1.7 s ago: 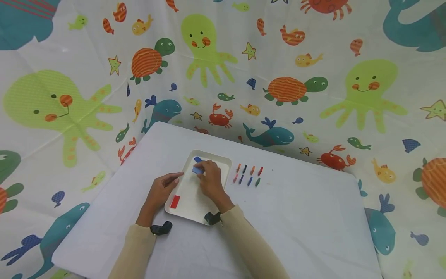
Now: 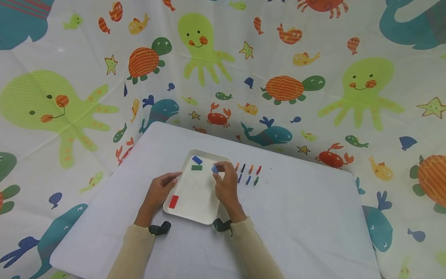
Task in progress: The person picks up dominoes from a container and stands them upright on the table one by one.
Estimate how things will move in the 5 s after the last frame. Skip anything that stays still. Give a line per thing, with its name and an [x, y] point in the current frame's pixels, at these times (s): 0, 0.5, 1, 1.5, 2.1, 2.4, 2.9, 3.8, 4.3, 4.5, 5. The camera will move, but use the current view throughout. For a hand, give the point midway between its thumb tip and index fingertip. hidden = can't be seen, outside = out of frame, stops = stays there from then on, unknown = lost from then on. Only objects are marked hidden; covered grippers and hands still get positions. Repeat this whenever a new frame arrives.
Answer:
light blue domino: [215, 170] [218, 172] [221, 175] [225, 178] [229, 180] [229, 182] [230, 185] stops
right hand: [210, 169] [214, 171] [217, 174] [221, 177] [224, 180] [226, 182] [226, 185] [227, 188] [227, 188] [227, 186] [226, 181]

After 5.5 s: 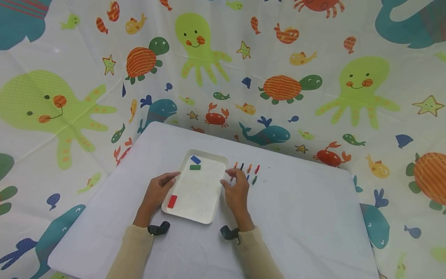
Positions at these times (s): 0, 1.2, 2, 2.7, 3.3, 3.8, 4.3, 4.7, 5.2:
right hand: [220, 175] [207, 164] [199, 163] [197, 164] [194, 165] [191, 166] stops

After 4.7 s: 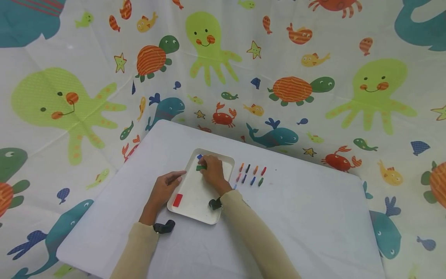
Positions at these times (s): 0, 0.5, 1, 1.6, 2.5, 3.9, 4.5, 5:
green domino: [201, 167] [201, 166] [201, 165] [202, 164] [210, 163] [230, 167] [240, 171] [245, 177]
right hand: [195, 167] [195, 167] [195, 166] [196, 165] [204, 162] [224, 165] [235, 170] [240, 177]

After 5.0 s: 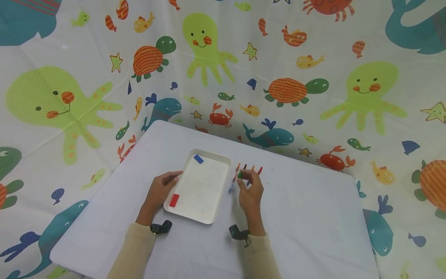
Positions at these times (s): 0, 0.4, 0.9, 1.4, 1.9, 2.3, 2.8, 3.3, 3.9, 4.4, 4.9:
green domino: [240, 175] [241, 179] [240, 183] [239, 187] [238, 189] stops
right hand: [236, 175] [237, 179] [237, 184] [236, 187] [235, 190] [235, 190] [236, 188] [238, 183] [237, 180] [235, 176] [234, 173]

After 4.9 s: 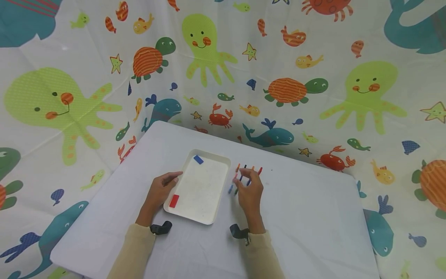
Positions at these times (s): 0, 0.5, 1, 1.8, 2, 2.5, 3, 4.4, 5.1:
right hand: [233, 174] [232, 170] [228, 167] [220, 160] [219, 159] [213, 158] [207, 156] [193, 158] [192, 158]

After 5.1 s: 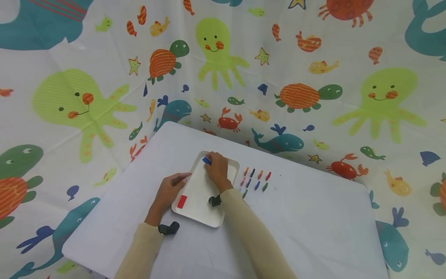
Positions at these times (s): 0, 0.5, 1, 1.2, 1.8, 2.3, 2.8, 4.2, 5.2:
dark blue domino: [207, 160] [205, 161] [202, 163] [203, 164] [203, 161] [209, 158] [213, 151] [230, 152] [241, 169]
right hand: [201, 160] [201, 160] [199, 162] [200, 162] [199, 161] [204, 158] [208, 151] [227, 150] [237, 167]

